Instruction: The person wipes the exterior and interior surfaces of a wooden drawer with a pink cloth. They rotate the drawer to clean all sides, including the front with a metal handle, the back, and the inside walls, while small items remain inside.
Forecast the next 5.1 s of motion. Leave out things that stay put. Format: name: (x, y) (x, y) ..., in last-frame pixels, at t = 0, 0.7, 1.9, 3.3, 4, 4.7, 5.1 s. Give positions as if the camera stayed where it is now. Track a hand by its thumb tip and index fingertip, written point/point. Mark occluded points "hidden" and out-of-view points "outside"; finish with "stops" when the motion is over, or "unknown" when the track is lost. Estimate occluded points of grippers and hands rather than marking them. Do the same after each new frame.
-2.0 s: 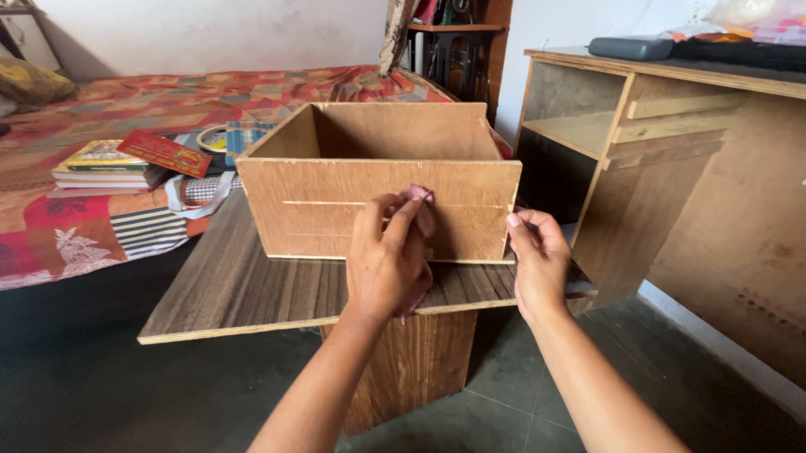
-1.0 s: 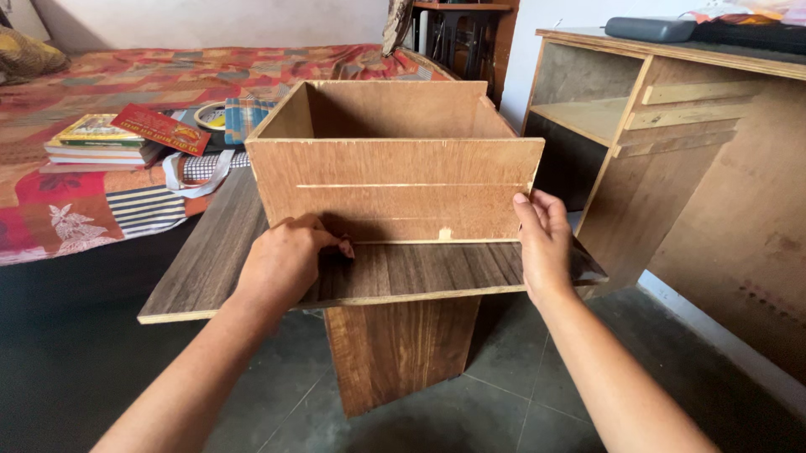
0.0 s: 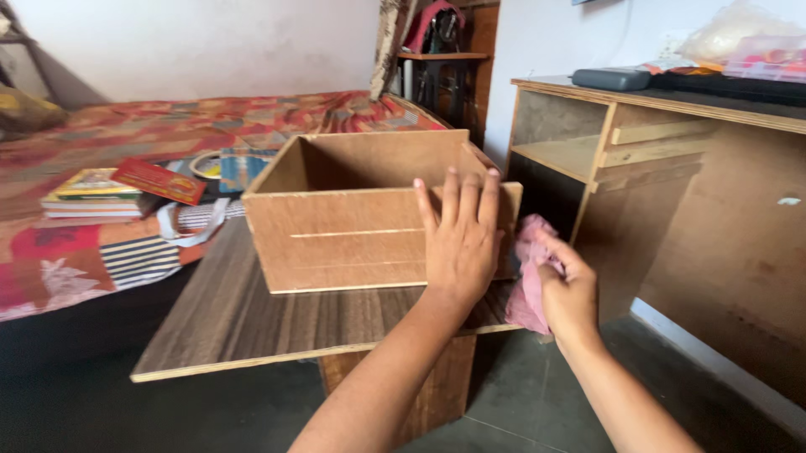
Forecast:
wooden drawer with metal handle: (380, 211) (396, 222) (389, 231) (399, 217) (399, 213) (387, 217) (388, 218)
pink cloth: (531, 271) (530, 277) (389, 337) (354, 265) (438, 252) (311, 280) (310, 286)
left hand: (501, 224)/(489, 167) (373, 256)/(327, 192) (302, 246)/(284, 196) (312, 238)/(296, 208) (325, 245)/(305, 213) (286, 253)/(291, 241) (274, 252)/(279, 259)
right hand: (542, 264)/(536, 234) (528, 262)/(530, 244) (393, 302)/(393, 288) (359, 269)/(364, 248) (449, 226)/(456, 212) (415, 217)/(417, 200) (414, 216)/(416, 206)

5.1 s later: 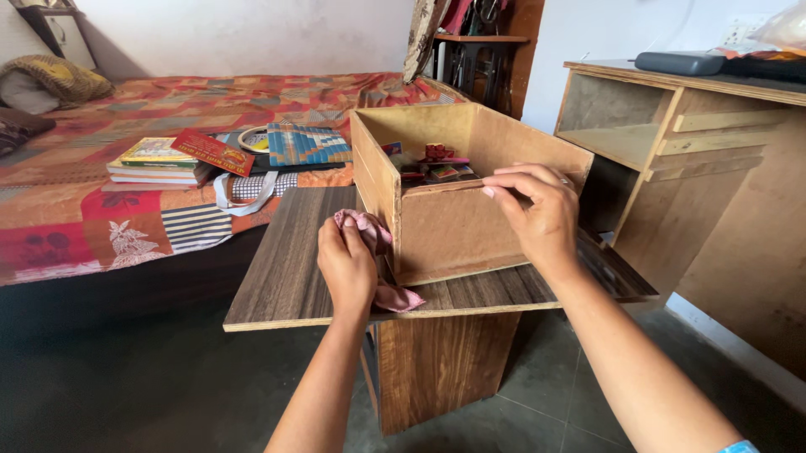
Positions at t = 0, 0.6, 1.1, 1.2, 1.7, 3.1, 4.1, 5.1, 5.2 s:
wooden drawer with metal handle: (463, 191) (460, 189) (462, 190) (460, 192) (459, 194) (469, 191) (450, 186) (444, 180) (447, 179)
pink cloth: (378, 254) (375, 255) (376, 254) (376, 256) (375, 258) (363, 224) (511, 235) (391, 245) (390, 246)
left hand: (347, 219)/(349, 226) (346, 218)/(352, 229) (348, 217)/(355, 230) (348, 217)/(354, 226) (348, 217)/(354, 225) (350, 210)/(343, 208) (523, 249)/(537, 229) (377, 252)/(378, 251) (395, 244)/(396, 253)
right hand: (490, 190)/(493, 180) (479, 187)/(485, 171) (478, 187)/(483, 185) (451, 196)/(461, 191) (454, 176)/(454, 175) (533, 213)/(548, 191) (513, 249)/(528, 201) (502, 248)/(526, 208) (503, 247)/(525, 209)

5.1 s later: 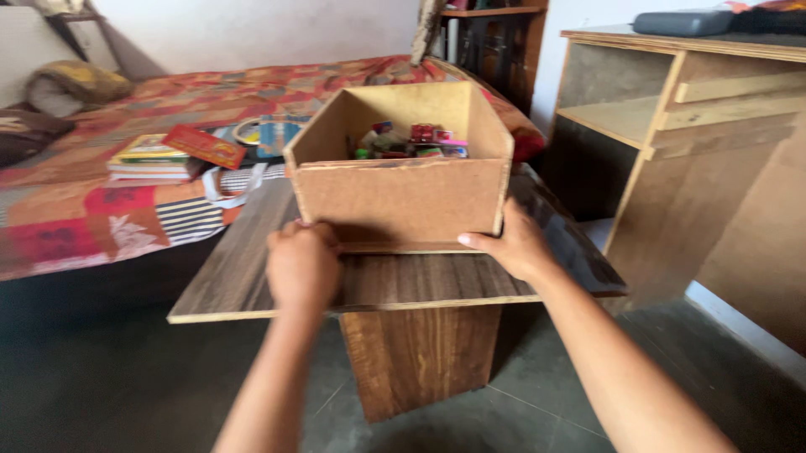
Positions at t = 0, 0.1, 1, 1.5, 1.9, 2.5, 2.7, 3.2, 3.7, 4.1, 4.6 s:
pink cloth: (315, 242) (311, 243) (268, 255) stops
left hand: (328, 247)/(329, 245) (349, 238)/(352, 246) (322, 211)/(296, 190) (348, 198)/(336, 196) (379, 225)/(368, 222) (401, 246)/(400, 230) (412, 221)/(405, 220) (409, 218)/(413, 220) (374, 230)/(360, 229) (371, 227)/(365, 229) (455, 229)/(452, 226)

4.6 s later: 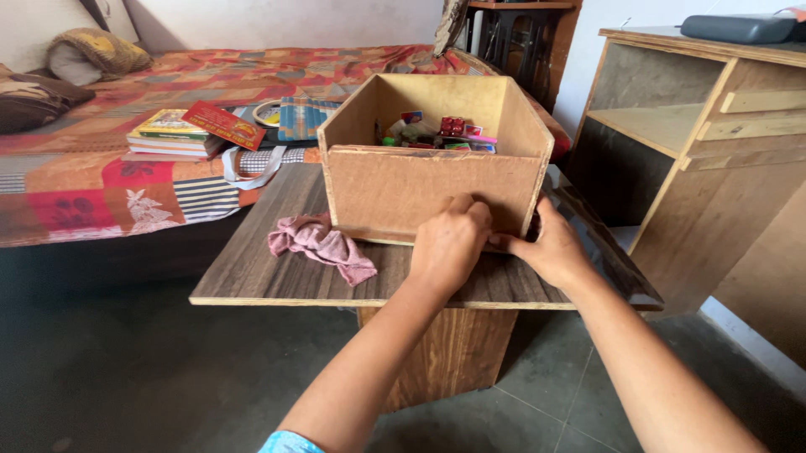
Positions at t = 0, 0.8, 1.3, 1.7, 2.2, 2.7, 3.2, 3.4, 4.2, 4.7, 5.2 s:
wooden drawer with metal handle: (437, 161) (440, 160) (409, 156) (409, 156) (409, 156) (421, 155) (431, 151) (432, 154) (449, 154) stops
pink cloth: (321, 245) (321, 245) (309, 249) (262, 228) (503, 210) (492, 245) (433, 245) (417, 250) (518, 238) (406, 243) (376, 205)
left hand: (482, 228)/(479, 224) (422, 215)/(418, 199) (312, 224)/(305, 226) (291, 206)/(292, 214) (332, 222)/(315, 221) (376, 182)/(353, 153) (369, 182)/(344, 156) (366, 183)/(347, 160) (372, 228)/(353, 161) (372, 228)/(352, 162) (320, 184)/(312, 149)
right hand: (495, 239)/(519, 193) (500, 230)/(517, 193) (417, 243)/(410, 221) (319, 246)/(316, 232) (539, 201)/(546, 192) (517, 257)/(505, 235) (395, 255)/(387, 244) (361, 251)/(360, 246) (536, 250)/(517, 238) (391, 243)/(380, 243) (406, 185)/(408, 205)

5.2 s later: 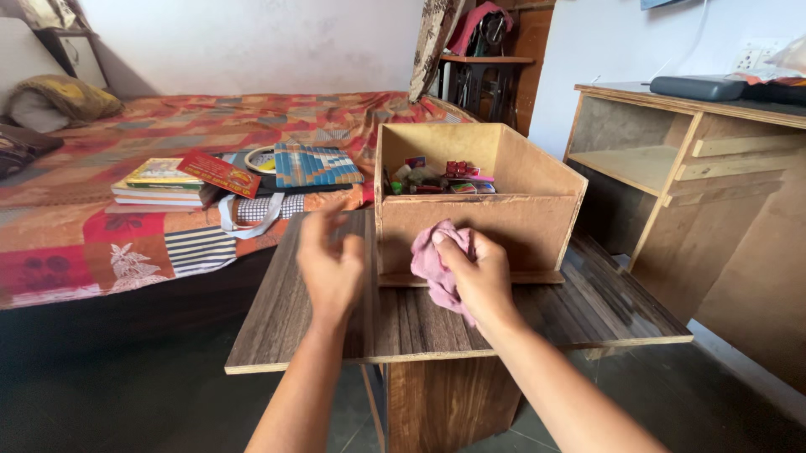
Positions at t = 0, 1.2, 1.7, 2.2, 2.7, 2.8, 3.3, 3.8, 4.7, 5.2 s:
wooden drawer with metal handle: (476, 204) (473, 213) (477, 216) (463, 216) (455, 217) (457, 217) (457, 208) (449, 211) (448, 217) (440, 221)
pink cloth: (441, 264) (334, 213) (337, 214) (335, 212) (370, 213) (420, 205) (364, 180) (358, 222) (310, 223) (527, 227)
left hand: (355, 239)/(347, 205) (337, 220)/(327, 214) (341, 226)/(326, 216) (341, 230)/(327, 218) (370, 221)/(366, 196) (416, 213)/(427, 184) (355, 176)/(371, 162) (362, 191)/(369, 185) (316, 190)/(329, 178) (530, 239)/(529, 202)
right hand: (439, 237)/(440, 255) (399, 226)/(407, 208) (402, 210)/(402, 210) (425, 187)/(419, 202) (451, 244)/(476, 221) (457, 246)/(487, 217) (470, 222)/(488, 220) (538, 218)/(537, 194) (483, 191)/(489, 199) (524, 172)/(503, 193)

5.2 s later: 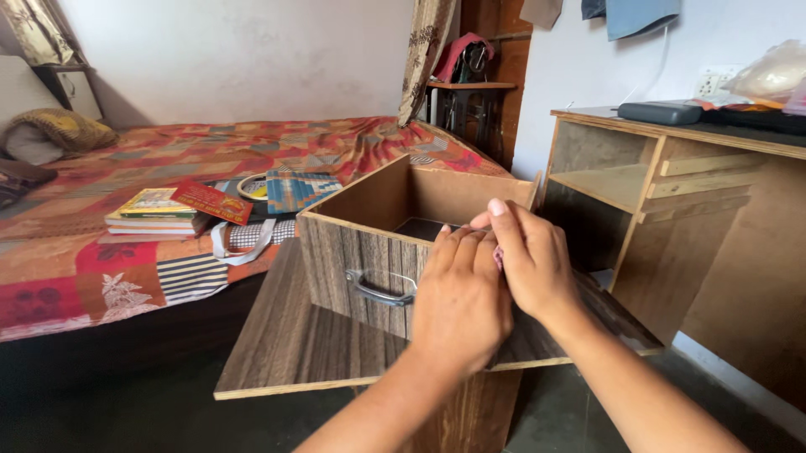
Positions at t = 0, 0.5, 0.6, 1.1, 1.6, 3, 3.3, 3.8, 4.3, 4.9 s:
wooden drawer with metal handle: (422, 252) (426, 260) (433, 262) (441, 249) (435, 254) (468, 250) (462, 245) (467, 245) (455, 241) (465, 251)
pink cloth: (499, 258) (313, 223) (315, 226) (477, 308) (329, 216) (517, 275) (480, 296) (611, 230) (499, 258) (432, 338)
left hand: (503, 269)/(500, 235) (316, 220)/(330, 206) (325, 224)/(335, 214) (462, 291)/(470, 254) (314, 223)/(321, 197) (474, 244)/(460, 234) (472, 241)/(456, 236) (457, 245)/(452, 237) (389, 252)/(406, 239) (416, 264)/(388, 234)
right hand: (496, 206)/(479, 224) (504, 221)/(496, 230) (521, 231)/(510, 234) (488, 219)/(468, 234) (502, 225)/(486, 252) (514, 284)/(521, 273) (484, 284)/(493, 290) (602, 216)/(618, 217) (508, 239)/(505, 238) (435, 345)/(431, 338)

